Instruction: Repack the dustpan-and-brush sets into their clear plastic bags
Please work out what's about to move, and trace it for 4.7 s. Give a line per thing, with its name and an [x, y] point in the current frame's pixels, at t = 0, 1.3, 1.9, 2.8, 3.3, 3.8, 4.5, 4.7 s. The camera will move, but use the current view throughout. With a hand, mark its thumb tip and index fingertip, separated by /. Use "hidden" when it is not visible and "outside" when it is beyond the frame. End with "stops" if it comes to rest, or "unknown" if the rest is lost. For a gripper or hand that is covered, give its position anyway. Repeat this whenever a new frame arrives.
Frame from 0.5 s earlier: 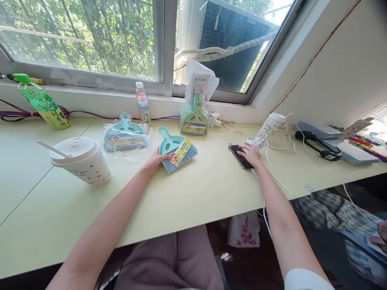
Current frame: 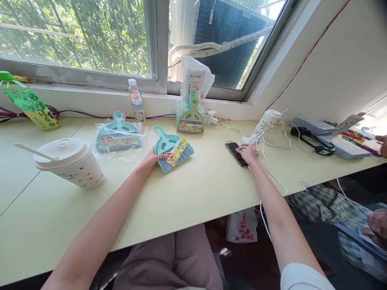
teal dustpan-and-brush set: [172, 150] [169, 148] [169, 148] [179, 146] [177, 153] [175, 149] [173, 145] [172, 148]
clear plastic bag: [124, 146] [124, 146] [124, 146] [129, 146] [137, 141] [143, 137] [147, 125] [147, 127]
left hand: [170, 156]/[167, 146] [167, 154]/[162, 144] [165, 154]/[161, 144] [147, 154]/[152, 155] [149, 152]/[147, 149] [147, 147]/[151, 144] [138, 138]/[139, 134] [135, 139]/[138, 134]
right hand: [238, 148]/[239, 150] [182, 147]/[184, 145] [175, 154]/[181, 151] [185, 151]/[191, 145] [185, 156]/[188, 149] [181, 154]/[186, 147] stops

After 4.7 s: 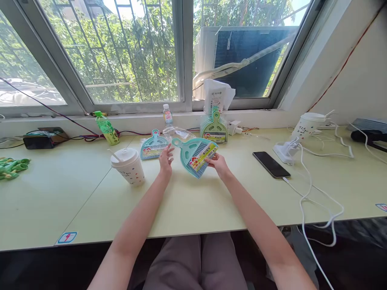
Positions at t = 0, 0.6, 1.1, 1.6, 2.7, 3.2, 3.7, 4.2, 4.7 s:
teal dustpan-and-brush set: [197, 155] [197, 154] [198, 153] [199, 151] [205, 150] [199, 152] [193, 156] [197, 153] [197, 156]
clear plastic bag: [176, 139] [189, 146] [193, 141] [196, 144] [205, 151] [199, 155] [192, 156] [197, 153] [197, 156]
left hand: [167, 147]/[169, 144] [190, 155]/[190, 154] [187, 152]/[190, 153] [196, 156]/[197, 155] [203, 161]/[203, 158] [194, 160]/[191, 156] [182, 159]/[185, 157] [181, 158]/[180, 146] [190, 162]/[188, 161]
right hand: [203, 159]/[206, 155] [202, 159]/[206, 157] [203, 157]/[206, 156] [204, 157]/[208, 155] [212, 155]/[215, 154] [210, 156]/[209, 157] [209, 161]/[204, 153] [212, 156]/[207, 159] [211, 157]/[209, 160]

